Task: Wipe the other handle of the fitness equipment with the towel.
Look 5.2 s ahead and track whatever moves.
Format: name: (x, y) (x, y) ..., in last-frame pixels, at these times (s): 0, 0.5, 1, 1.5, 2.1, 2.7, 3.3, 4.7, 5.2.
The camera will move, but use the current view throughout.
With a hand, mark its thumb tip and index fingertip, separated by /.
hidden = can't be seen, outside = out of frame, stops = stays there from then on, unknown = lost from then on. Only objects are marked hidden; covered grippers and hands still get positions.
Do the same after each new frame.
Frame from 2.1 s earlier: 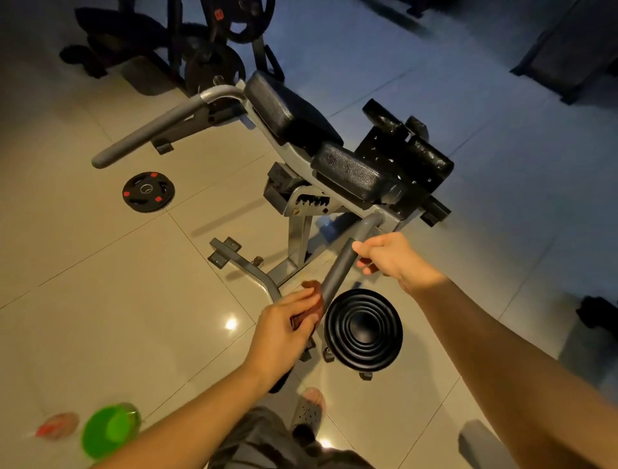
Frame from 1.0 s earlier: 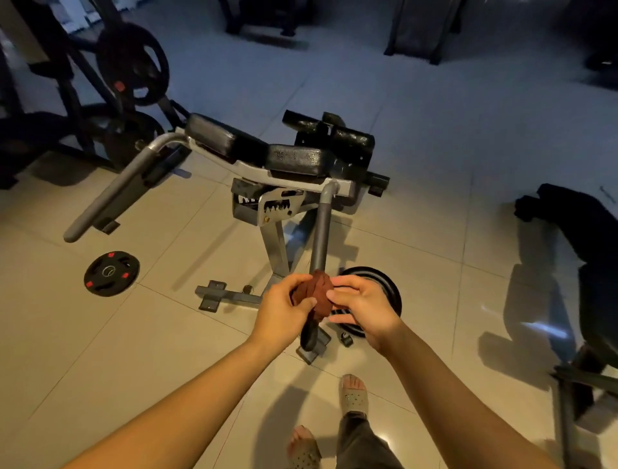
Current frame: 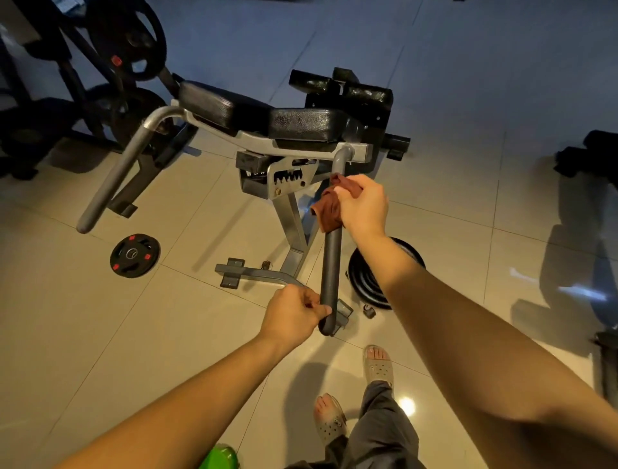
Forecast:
reddish-brown towel: (333, 203) (335, 221) (334, 272) (333, 212) (339, 206) (345, 197) (347, 223) (341, 249) (336, 253)
right hand: (339, 186)/(341, 180) (340, 204)/(338, 199) (339, 256)/(336, 252) (341, 195)/(342, 192) (334, 201)/(342, 193) (344, 188)/(346, 193) (342, 211)/(347, 214) (335, 244)/(338, 250) (329, 252)/(332, 249)

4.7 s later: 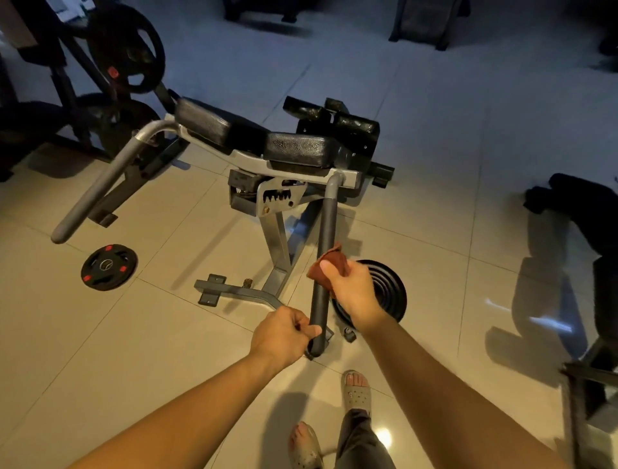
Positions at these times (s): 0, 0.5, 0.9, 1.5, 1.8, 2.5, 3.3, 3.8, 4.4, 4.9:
reddish-brown towel: (327, 268) (322, 271) (331, 276) (331, 288) (326, 303) (335, 206) (346, 220) (326, 275) (325, 296) (322, 299)
left hand: (318, 323)/(309, 335) (310, 332)/(312, 333) (308, 343)/(311, 340) (304, 347)/(299, 348) (309, 347)/(294, 338) (317, 341)/(305, 329) (323, 341)/(306, 327) (326, 339)/(307, 333) (326, 335)/(311, 336) (319, 338)/(302, 352)
right hand: (322, 263)/(325, 269) (316, 270)/(318, 268) (328, 273)/(328, 276) (334, 280)/(325, 281) (328, 299)/(323, 305) (328, 198)/(333, 204) (341, 209)/(338, 216) (319, 275)/(324, 286) (318, 296)/(323, 306) (312, 295)/(313, 303)

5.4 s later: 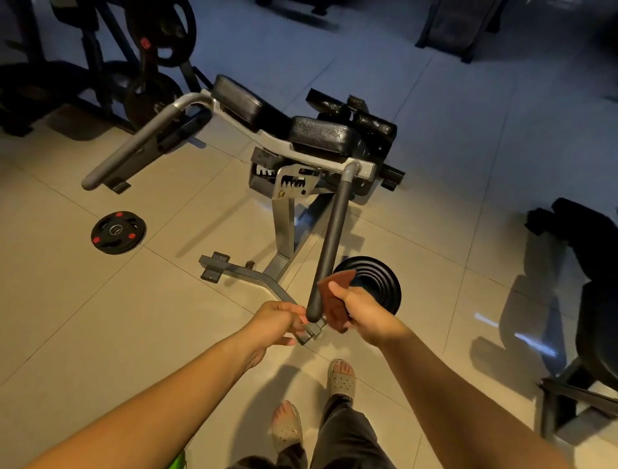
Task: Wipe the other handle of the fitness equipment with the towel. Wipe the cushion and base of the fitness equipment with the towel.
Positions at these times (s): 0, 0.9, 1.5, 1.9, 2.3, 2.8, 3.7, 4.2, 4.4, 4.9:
reddish-brown towel: (334, 298) (333, 316) (417, 237) (485, 195) (521, 138) (521, 70) (497, 12) (493, 33) (498, 38) (472, 59)
left hand: (296, 331)/(306, 319) (295, 315)/(303, 314) (429, 254)/(410, 238) (473, 195)/(471, 194) (513, 126)/(512, 128) (509, 68)/(494, 66) outside outside/(478, 7) (491, 11)/(489, 12) (474, 31)/(477, 34)
right hand: (328, 284)/(322, 295) (322, 320)/(321, 322) (423, 234)/(408, 235) (495, 200)/(481, 196) (534, 130)/(529, 109) (532, 49)/(524, 59) outside (488, 2)/(488, 5) (488, 14)/(491, 15) (468, 45)/(465, 57)

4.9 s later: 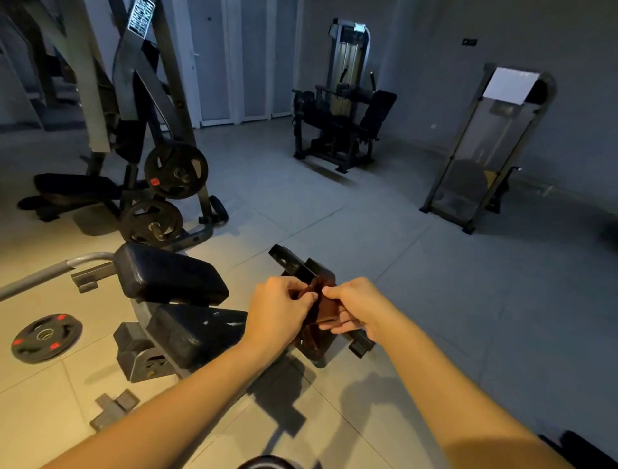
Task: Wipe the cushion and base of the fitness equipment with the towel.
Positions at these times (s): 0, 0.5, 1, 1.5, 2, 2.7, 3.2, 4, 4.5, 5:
reddish-brown towel: (320, 311) (315, 312) (316, 313) (312, 330) (307, 359) (273, 369) (234, 356) (242, 352) (248, 355) (231, 355)
left hand: (316, 287)/(318, 291) (297, 290)/(310, 286) (307, 307)/(309, 302) (309, 326)/(304, 308) (306, 352)/(293, 352) (263, 366)/(270, 364) (194, 366)/(186, 333) (203, 373)/(181, 350) (236, 387)/(193, 383) (233, 390)/(192, 395)
right hand: (323, 292)/(324, 301) (328, 293)/(322, 297) (335, 302)/(323, 304) (318, 333)/(318, 303) (314, 349)/(315, 336) (277, 367)/(279, 358) (234, 355)/(241, 341) (244, 355)/(244, 351) (250, 356)/(250, 350) (230, 355)/(232, 350)

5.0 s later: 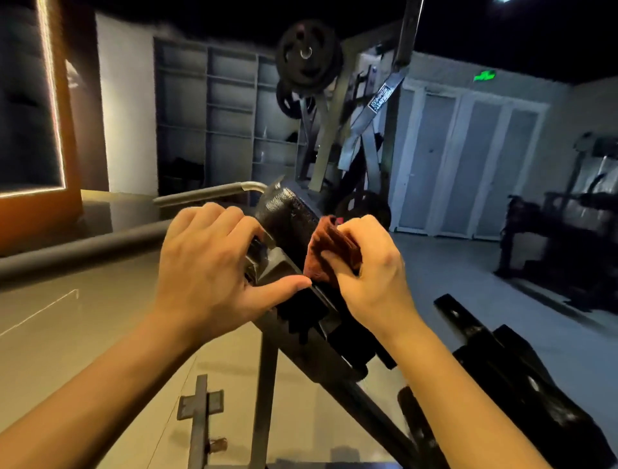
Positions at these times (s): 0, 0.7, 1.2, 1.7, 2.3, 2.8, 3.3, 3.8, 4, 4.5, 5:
reddish-brown towel: (328, 251) (326, 246) (312, 220) (344, 251) (343, 262) (372, 297) (395, 320) (332, 246) (395, 320) (344, 262) (302, 209)
left hand: (305, 272)/(252, 250) (298, 267)/(253, 242) (296, 266)/(254, 244) (296, 268)/(258, 240) (294, 268)/(258, 240) (295, 268)/(261, 243) (294, 269)/(263, 242) (293, 272)/(263, 242) (295, 270)/(263, 241) (294, 273)/(265, 242) (300, 276)/(270, 247)
right hand: (328, 252)/(334, 241) (320, 242)/(325, 231) (306, 222)/(316, 212) (334, 249)/(350, 237) (329, 285)/(342, 245) (365, 320)/(371, 288) (390, 350)/(389, 315) (335, 269)/(332, 245) (393, 348)/(392, 316) (344, 289)/(344, 265) (305, 229)/(305, 205)

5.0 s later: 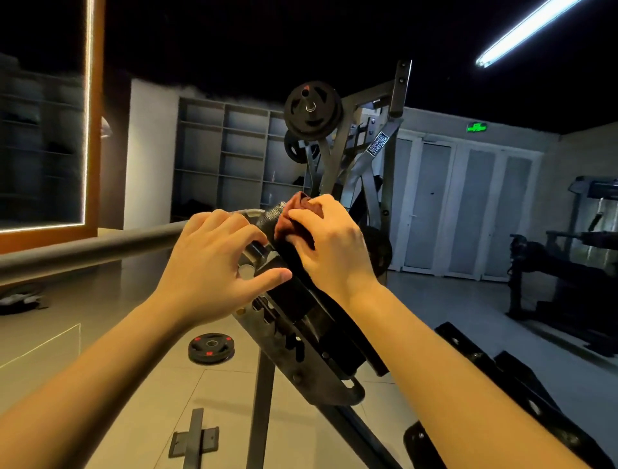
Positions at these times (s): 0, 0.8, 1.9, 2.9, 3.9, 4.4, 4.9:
reddish-brown towel: (295, 216) (305, 229) (381, 336) (316, 245) (366, 321) (389, 351) (353, 299)
left hand: (290, 264)/(266, 247) (292, 277)/(269, 258) stops
right hand: (297, 233)/(297, 212) (304, 250)/(304, 227) (374, 358)/(376, 336) (311, 264)/(312, 244) (357, 344)/(361, 325) (376, 379)/(383, 359) (344, 321)/(351, 304)

